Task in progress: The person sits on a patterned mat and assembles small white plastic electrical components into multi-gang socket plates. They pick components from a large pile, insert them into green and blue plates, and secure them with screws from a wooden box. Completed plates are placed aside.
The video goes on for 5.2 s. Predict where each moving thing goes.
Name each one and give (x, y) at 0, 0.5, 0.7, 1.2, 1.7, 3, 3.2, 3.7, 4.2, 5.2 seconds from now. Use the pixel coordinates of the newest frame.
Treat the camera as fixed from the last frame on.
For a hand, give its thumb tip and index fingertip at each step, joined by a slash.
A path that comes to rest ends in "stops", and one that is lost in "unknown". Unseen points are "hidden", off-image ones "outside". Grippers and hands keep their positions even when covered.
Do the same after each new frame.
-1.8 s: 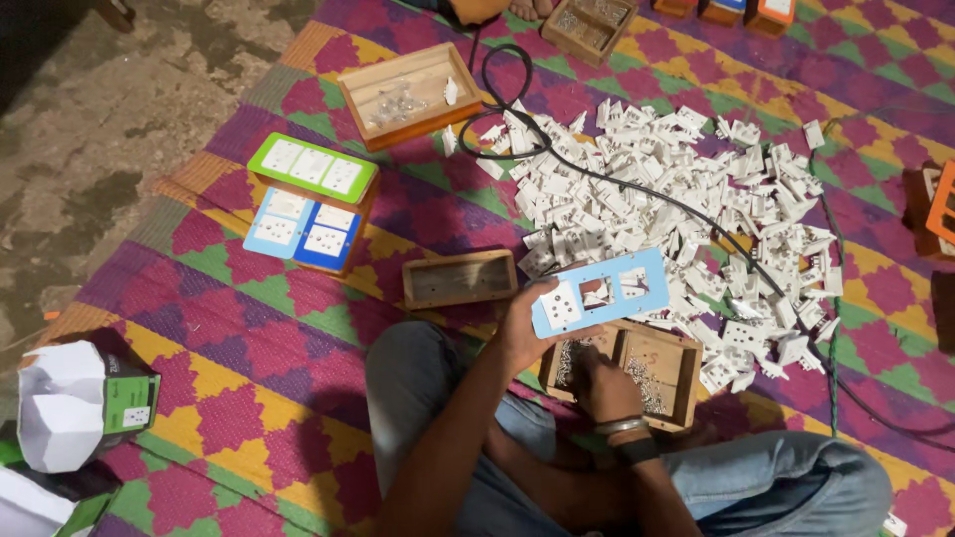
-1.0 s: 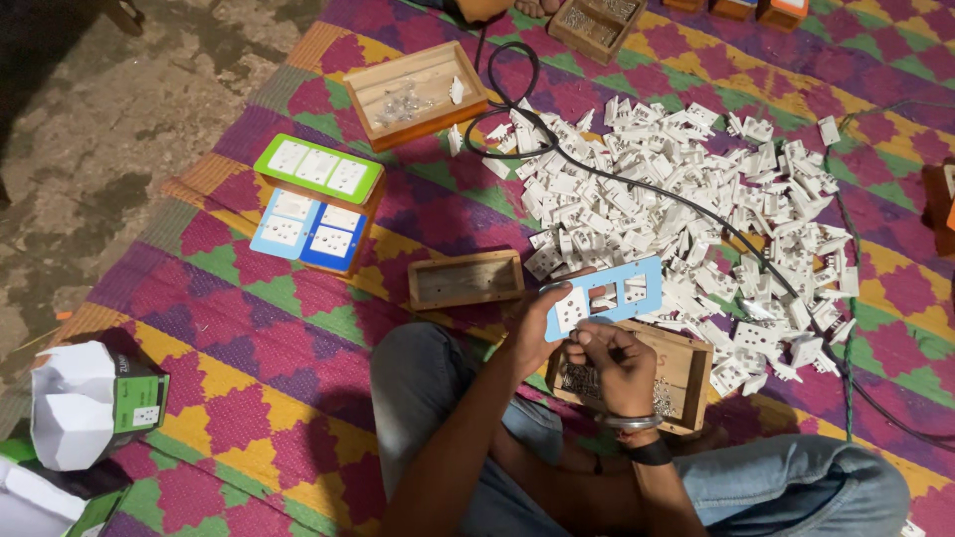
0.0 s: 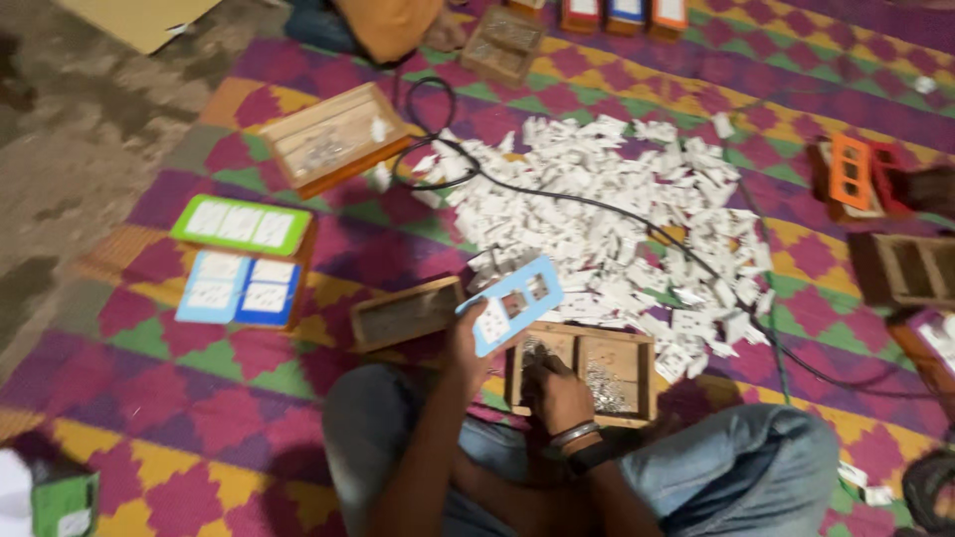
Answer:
light blue socket plate with cream back: (510, 304) (508, 303) (514, 306) (544, 313) (547, 311) (567, 302) (552, 291) (563, 306) (579, 312) (566, 310)
left hand: (483, 291)/(501, 279) (483, 294)/(497, 282) (490, 291)/(508, 281) (507, 295)/(533, 294) (519, 299)/(541, 290) (534, 334)/(537, 314) (520, 327)/(520, 305) (541, 335)/(535, 312) (553, 341)/(548, 319) (542, 345)/(534, 323)
right hand: (528, 383)/(524, 359) (535, 372)/(533, 365) (541, 358)/(538, 352) (534, 320)/(527, 311) (529, 315)/(544, 315) (609, 305)/(615, 323) (595, 369)/(604, 353) (598, 367)/(601, 365) (577, 347)/(570, 348) (561, 347)/(568, 341)

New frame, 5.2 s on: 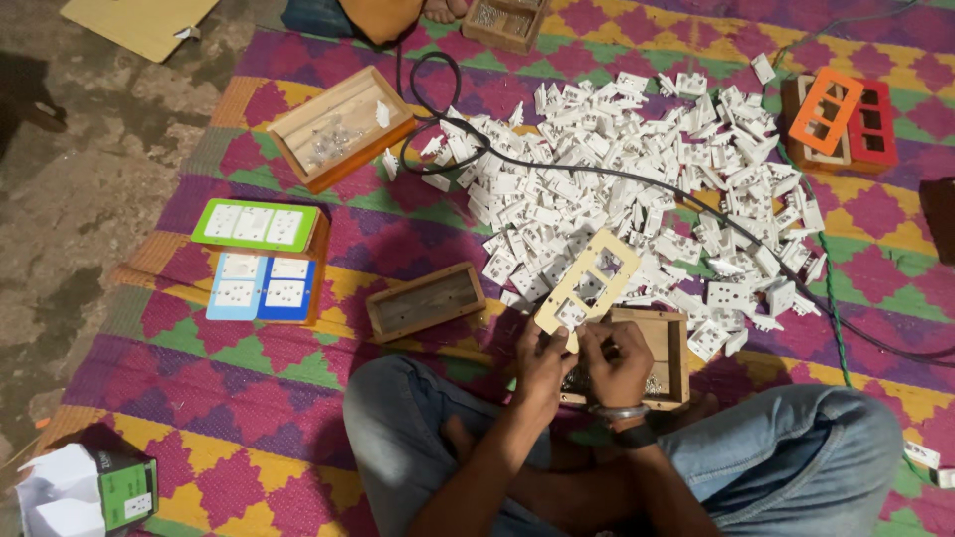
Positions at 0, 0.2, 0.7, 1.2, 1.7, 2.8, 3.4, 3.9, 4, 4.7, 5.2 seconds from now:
light blue socket plate with cream back: (588, 289) (591, 289) (571, 281) (561, 270) (563, 272) (620, 306) (619, 302) (629, 309) (627, 311) (619, 301) (531, 279)
left hand: (565, 327)/(556, 304) (567, 327)/(560, 304) (554, 318)/(549, 299) (546, 309)/(543, 288) (542, 309)/(538, 288) (585, 341)/(586, 311) (583, 342)/(585, 309) (590, 348)/(595, 315) (590, 347)/(596, 315) (567, 346)/(601, 318) (537, 331)/(500, 276)
right hand: (583, 328)/(591, 322) (584, 330)/(590, 317) (568, 355)/(578, 321) (590, 358)/(586, 343) (586, 365)/(581, 354) (608, 326)/(604, 321) (605, 326)/(610, 321) (616, 321)/(624, 320) (619, 322)/(625, 321) (656, 311)/(638, 318) (618, 240)/(615, 245)

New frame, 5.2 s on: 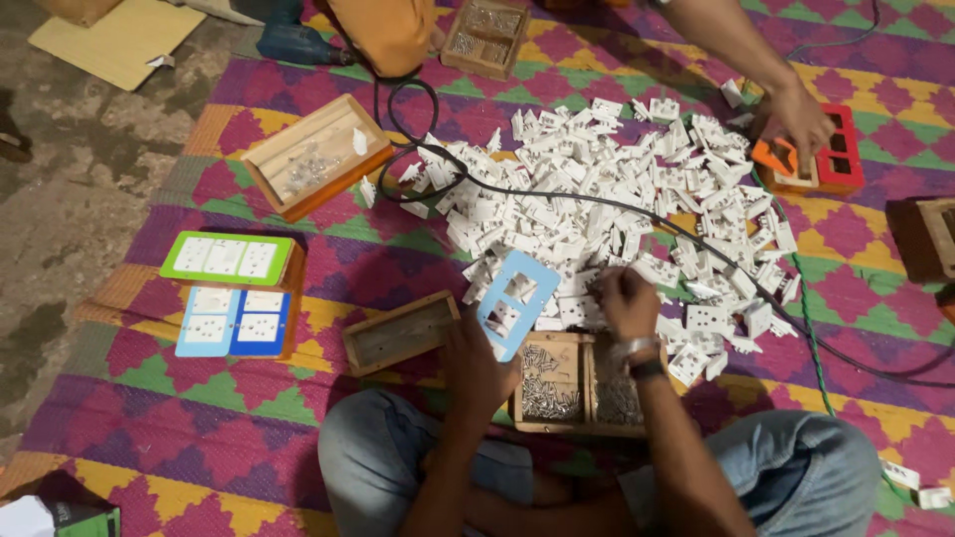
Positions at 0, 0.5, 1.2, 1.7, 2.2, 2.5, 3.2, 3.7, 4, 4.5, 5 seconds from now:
light blue socket plate with cream back: (512, 306) (535, 316) (578, 349) (576, 346) (566, 350) (571, 346) (572, 353) (549, 329) (552, 337) (556, 341) (562, 343)
white switch module: hidden (633, 273) (578, 362) (560, 348) (554, 354) (557, 351) (561, 359) (534, 335) (539, 342) (545, 344) (549, 349)
white switch module: hidden hidden hidden hidden (575, 247) (606, 314) (577, 349) (547, 328) (553, 334) (557, 338) (561, 343)
left hand: (519, 358)/(480, 304) (528, 366)/(497, 302) (548, 388)/(553, 317) (547, 391)/(543, 319) (536, 391)/(537, 323) (539, 386)/(537, 318) (546, 389)/(549, 324) (532, 369)/(518, 309) (531, 368)/(523, 313) (528, 375)/(528, 314) (537, 381)/(534, 318)
right hand: (597, 266)/(594, 271) (629, 280)/(635, 267) (604, 367)/(582, 348) (562, 368)/(567, 348) (559, 246)/(564, 226) (603, 313)/(610, 286) (577, 359)/(581, 341) (573, 391)/(574, 382) (549, 407)/(546, 391) (587, 366)/(578, 356) (579, 358)/(580, 355)

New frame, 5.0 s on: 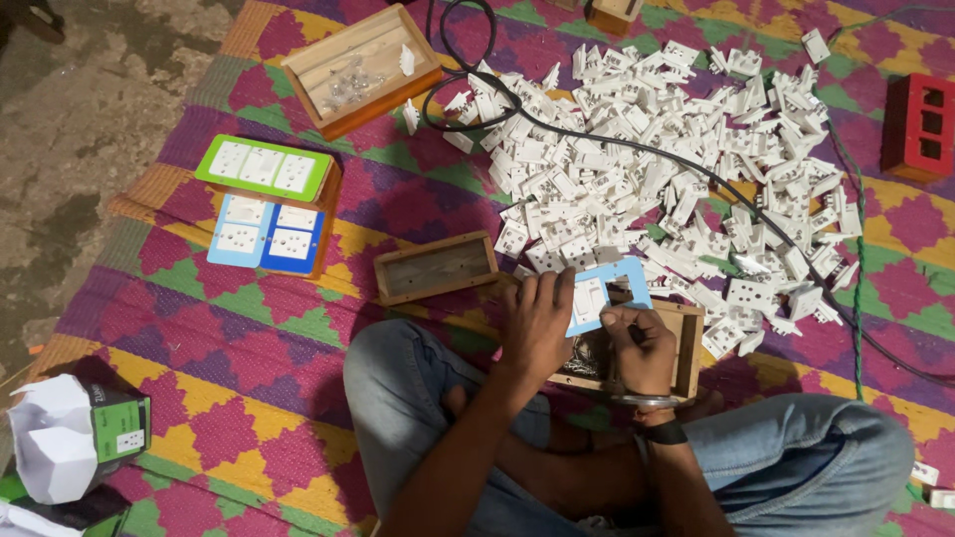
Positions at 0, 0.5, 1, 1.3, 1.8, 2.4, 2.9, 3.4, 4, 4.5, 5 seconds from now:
light blue socket plate with cream back: (594, 298) (594, 289) (597, 287) (605, 288) (602, 300) (596, 320) (599, 321) (611, 320) (625, 317) stops
white switch module: (580, 303) (579, 293) (582, 292) (589, 295) (592, 305) (591, 323) (596, 320) (602, 321) (608, 320) (612, 319) (616, 320)
white switch module: (594, 298) (594, 289) (597, 287) (605, 290) (606, 301) (604, 322) (615, 321) hidden hidden hidden (635, 313)
left hand: (562, 333)/(570, 269) (564, 324)/(564, 262) (560, 316)/(568, 259) (564, 311)/(576, 259) (562, 322)/(582, 269) (559, 329)/(587, 286) (565, 332)/(592, 283) (574, 337)/(592, 288) (596, 340)/(605, 287) (583, 345)/(597, 284) (586, 344)/(602, 284)
right hand: (608, 316)/(609, 314) (606, 318)/(608, 335) (571, 359)/(572, 340) (578, 357)/(579, 340) (608, 330)/(615, 284) (603, 348)/(610, 300) (621, 344)/(617, 296) (636, 311)/(645, 317) (641, 298)/(656, 319) (631, 320)/(649, 325) (625, 319)/(655, 330)

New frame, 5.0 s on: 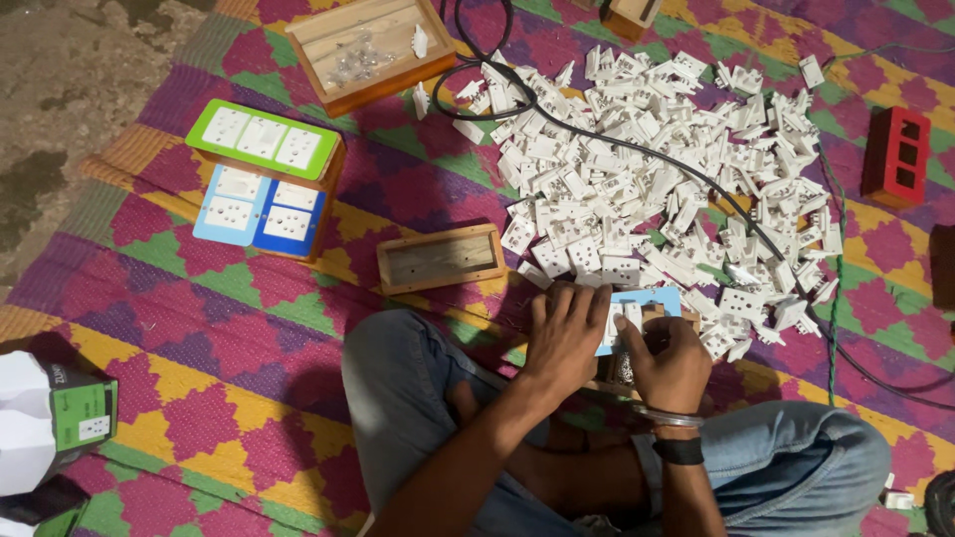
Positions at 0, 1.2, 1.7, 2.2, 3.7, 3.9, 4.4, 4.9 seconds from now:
light blue socket plate with cream back: (622, 318) (623, 324) (623, 321) (604, 285) (606, 305) stops
white switch module: (613, 322) (616, 327) (615, 324) (586, 290) (597, 309) stops
white switch module: (633, 316) (632, 319) (629, 319) (601, 285) (611, 303) stops
left hand: (581, 345)/(602, 286) (583, 350)/(605, 292) (586, 347)/(604, 287) (581, 325)/(571, 258) (576, 339)/(584, 275) (580, 339)/(583, 276) (576, 341)/(583, 277) (588, 345)/(582, 284)
right hand: (623, 321)/(651, 334) (634, 329)/(648, 328) (634, 334)/(638, 317) (595, 354)/(605, 339) (624, 321)/(652, 317) (624, 322)/(638, 317) (619, 321)/(616, 319) (618, 326)/(618, 326)

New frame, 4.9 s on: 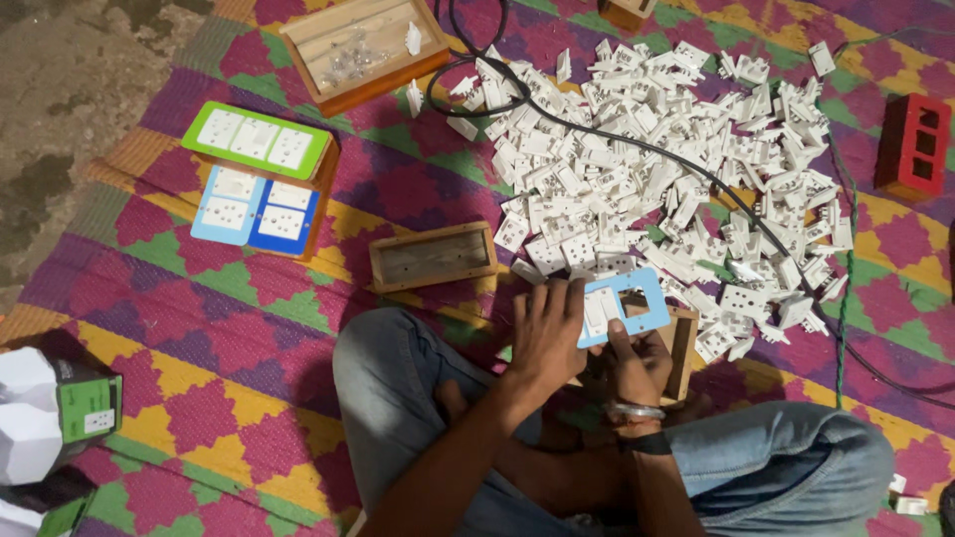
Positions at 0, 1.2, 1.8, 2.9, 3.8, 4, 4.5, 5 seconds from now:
light blue socket plate with cream back: (607, 309) (597, 298) (596, 298) (582, 288) (585, 287) (585, 286) (594, 295) (596, 310)
white switch module: (594, 313) (585, 301) (583, 302) (570, 292) (576, 289) (576, 289) (584, 295) (593, 313)
white switch module: (607, 307) (599, 297) (598, 298) (586, 287) (590, 284) (589, 285) (598, 292) hidden
left hand: (585, 343)/(578, 281) (563, 332)/(572, 268) (561, 327)/(565, 267) (563, 322)/(561, 258) (552, 315)/(561, 256) (553, 313)/(560, 254) (566, 329)/(572, 263) (570, 333)/(589, 276)
right hand: (617, 324)/(617, 324) (605, 329)/(599, 321) (590, 328)/(600, 337) (587, 334)/(591, 332) (602, 341)/(609, 333) (567, 355)/(582, 332) (608, 333)/(604, 324) (606, 294)/(608, 292)

